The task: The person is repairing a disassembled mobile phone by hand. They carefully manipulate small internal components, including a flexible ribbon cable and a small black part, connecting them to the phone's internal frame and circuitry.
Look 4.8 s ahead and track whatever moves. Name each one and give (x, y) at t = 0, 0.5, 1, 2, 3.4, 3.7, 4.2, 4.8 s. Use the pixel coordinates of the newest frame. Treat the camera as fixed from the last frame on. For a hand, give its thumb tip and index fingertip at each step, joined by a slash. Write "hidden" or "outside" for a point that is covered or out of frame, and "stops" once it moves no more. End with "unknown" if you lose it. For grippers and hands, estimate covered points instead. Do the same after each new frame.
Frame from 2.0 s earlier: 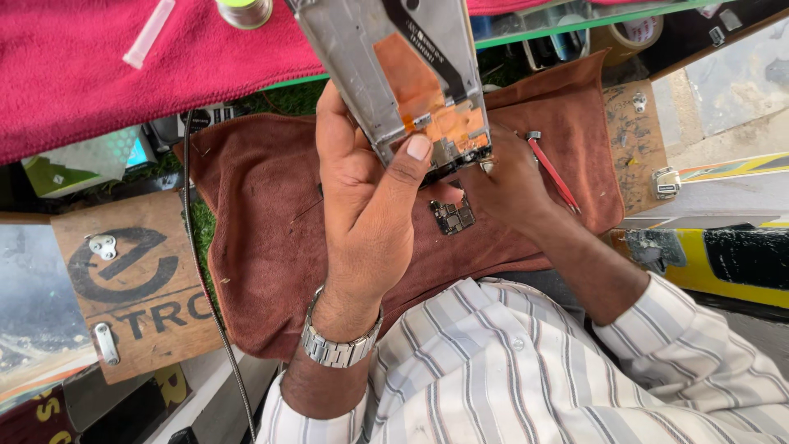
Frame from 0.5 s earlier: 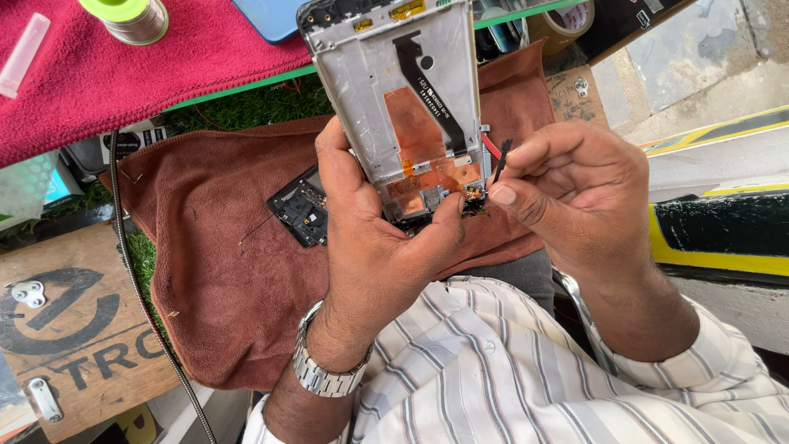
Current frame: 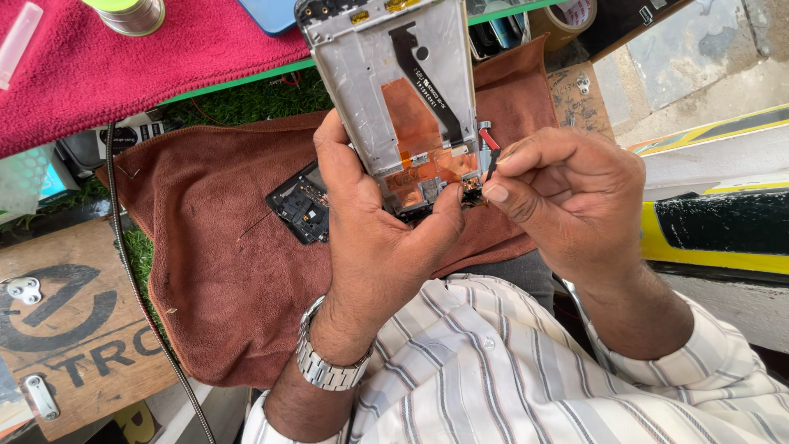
silver phone frame with copper foil: (398, 99) (401, 100) (412, 99) (406, 101) (396, 101) (406, 103) (419, 108) (427, 110)
left hand: (453, 191)/(366, 108) (453, 190)/(371, 107) (456, 189)/(382, 109) (459, 182)/(369, 121) (464, 187)/(376, 120) (475, 199)/(381, 123) (484, 203)/(391, 118) (478, 198)/(398, 119)
right hand: (497, 184)/(510, 174) (499, 179)/(513, 170) (500, 176)/(513, 173) (487, 189)/(500, 155) (507, 187)/(515, 164) (504, 194)/(508, 170) (503, 201)/(495, 178) (504, 203)/(498, 182)

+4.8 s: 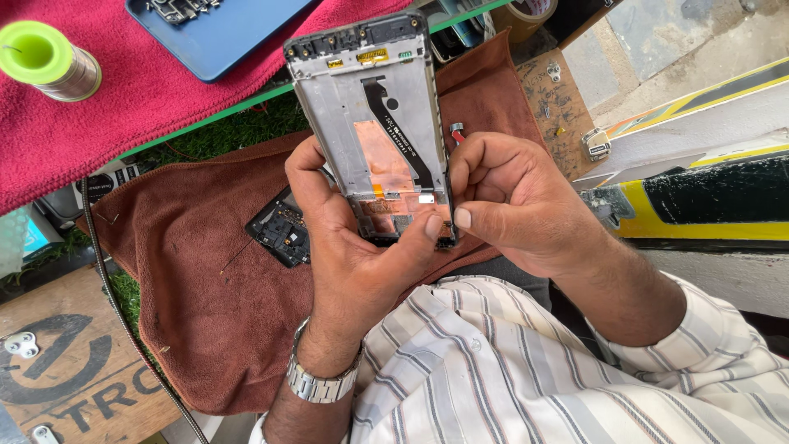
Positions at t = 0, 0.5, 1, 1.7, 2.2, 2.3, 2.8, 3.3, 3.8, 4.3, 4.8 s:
silver phone frame with copper foil: (372, 130) (395, 138) (394, 136) (375, 130) (394, 147) (404, 150) (429, 157) (410, 148) (404, 146) (393, 139) (398, 136)
left hand: (437, 209)/(346, 142) (452, 225)/(364, 142) (454, 220)/(368, 139) (443, 211)/(345, 156) (442, 206)/(343, 169) (444, 207)/(347, 175) (449, 208)/(381, 182) (441, 201)/(354, 173) (445, 201)/(352, 168) (438, 194)/(347, 168) (455, 214)/(384, 138)
right hand: (463, 211)/(457, 189) (481, 205)/(477, 196) (475, 200)/(480, 200) (472, 186)/(467, 182) (463, 184)/(468, 177) (465, 182)/(469, 175) (467, 181)/(466, 180) (457, 177)/(462, 171) (464, 175)/(463, 175) (450, 174)/(450, 169) (480, 189)/(468, 183)

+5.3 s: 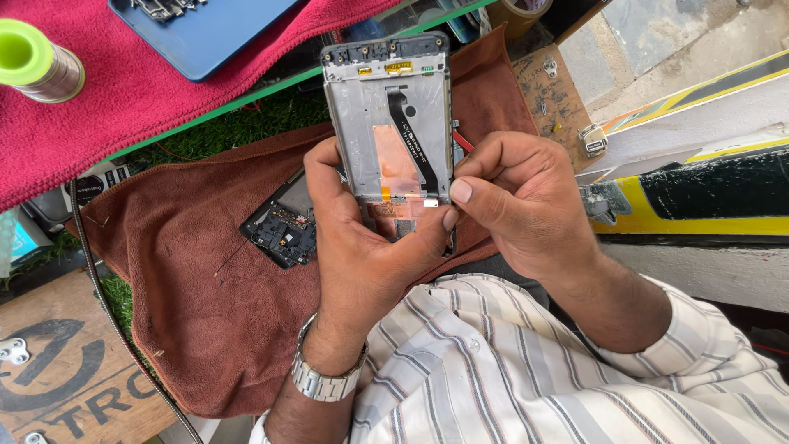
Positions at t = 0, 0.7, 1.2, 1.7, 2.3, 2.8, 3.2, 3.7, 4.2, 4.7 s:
silver phone frame with copper foil: (392, 138) (393, 142) (398, 143) (415, 147) (418, 147) (413, 147) (423, 148) (404, 137) (398, 134) (396, 127)
left hand: (449, 211)/(368, 144) (438, 213)/(388, 141) (451, 219)/(394, 136) (453, 225)/(398, 147) (458, 223)/(402, 150) (456, 223)/(401, 147) (461, 225)/(410, 144) (451, 205)/(397, 140) (449, 199)/(389, 141) (450, 210)/(384, 136)
right hand: (465, 189)/(466, 189) (467, 187)/(441, 160) (472, 195)/(455, 167) (473, 204)/(471, 178) (482, 190)/(473, 182) (477, 193)/(476, 184) (488, 190)/(479, 180) (476, 200)/(461, 163) (473, 204)/(454, 155) (478, 200)/(459, 150)

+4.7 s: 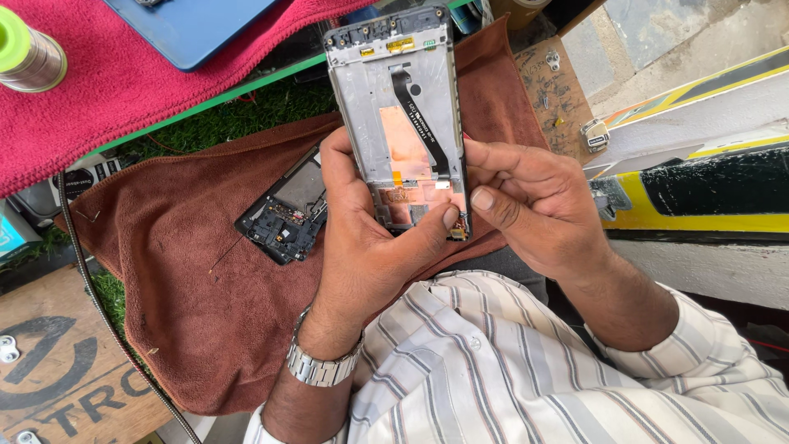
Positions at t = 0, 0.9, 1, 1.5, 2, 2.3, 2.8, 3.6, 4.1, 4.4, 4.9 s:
silver phone frame with copper foil: (398, 121) (413, 122) (419, 122) (414, 122) (401, 121) (411, 122) (393, 123) (388, 122) (398, 121) (405, 121) (414, 122)
left hand: (454, 208)/(387, 131) (458, 210)/(395, 131) (462, 209)/(395, 133) (465, 208)/(398, 140) (462, 200)/(393, 134) (467, 203)/(403, 141) (454, 194)/(392, 139) (443, 194)/(375, 137) (442, 199)/(373, 132) (446, 197)/(375, 137) (446, 200)/(380, 135)
right hand: (482, 197)/(462, 146) (487, 208)/(465, 162) (488, 207)/(468, 163) (498, 182)/(470, 164) (487, 163)/(480, 162) (499, 148)/(485, 166) (484, 179)/(462, 147) (473, 193)/(461, 145) (471, 183)/(467, 137) (469, 187)/(464, 139) (467, 190)/(466, 147)

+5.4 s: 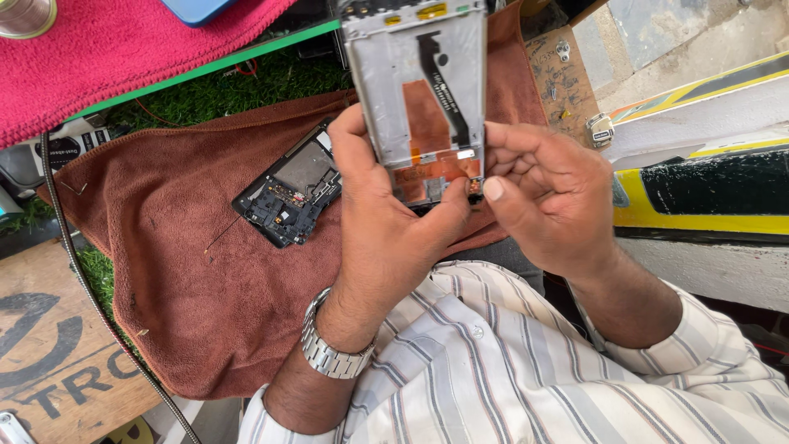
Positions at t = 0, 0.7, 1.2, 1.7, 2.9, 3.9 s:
silver phone frame with copper foil: (419, 99) (415, 94) (408, 93) (390, 86) (502, 211) (65, 231)
left hand: (463, 181)/(390, 113) (473, 176)/(393, 112) (477, 186)/(393, 105) (443, 165)/(373, 107) (471, 201)/(483, 157) outside
right hand: (493, 177)/(485, 127) (501, 174)/(486, 150) (514, 145)/(485, 152) (522, 142)/(471, 152) (502, 149)/(499, 124) (392, 193)/(382, 174)

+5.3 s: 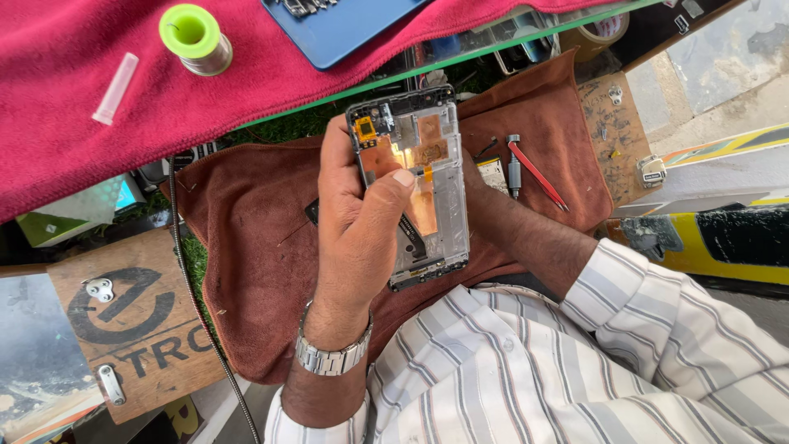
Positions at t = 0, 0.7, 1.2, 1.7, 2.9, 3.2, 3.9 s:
silver phone frame with copper foil: (413, 187) (401, 186) (451, 197) (472, 213) (484, 208) (485, 208) (473, 198)
small black phone component: hidden hidden (540, 193) (505, 164) hidden hidden hidden
left hand: (401, 177)/(389, 126) (393, 171)/(380, 120) (445, 186)/(435, 136) (482, 189)/(472, 163) (509, 211)/(492, 170) (512, 209)/(496, 174) (494, 188)/(467, 156)
right hand: (406, 151)/(394, 147) (492, 148)/(480, 131) (558, 194)/(543, 176) (511, 179)/(529, 155) (517, 182)/(518, 153) (516, 183)/(522, 163) (536, 161)/(503, 130)

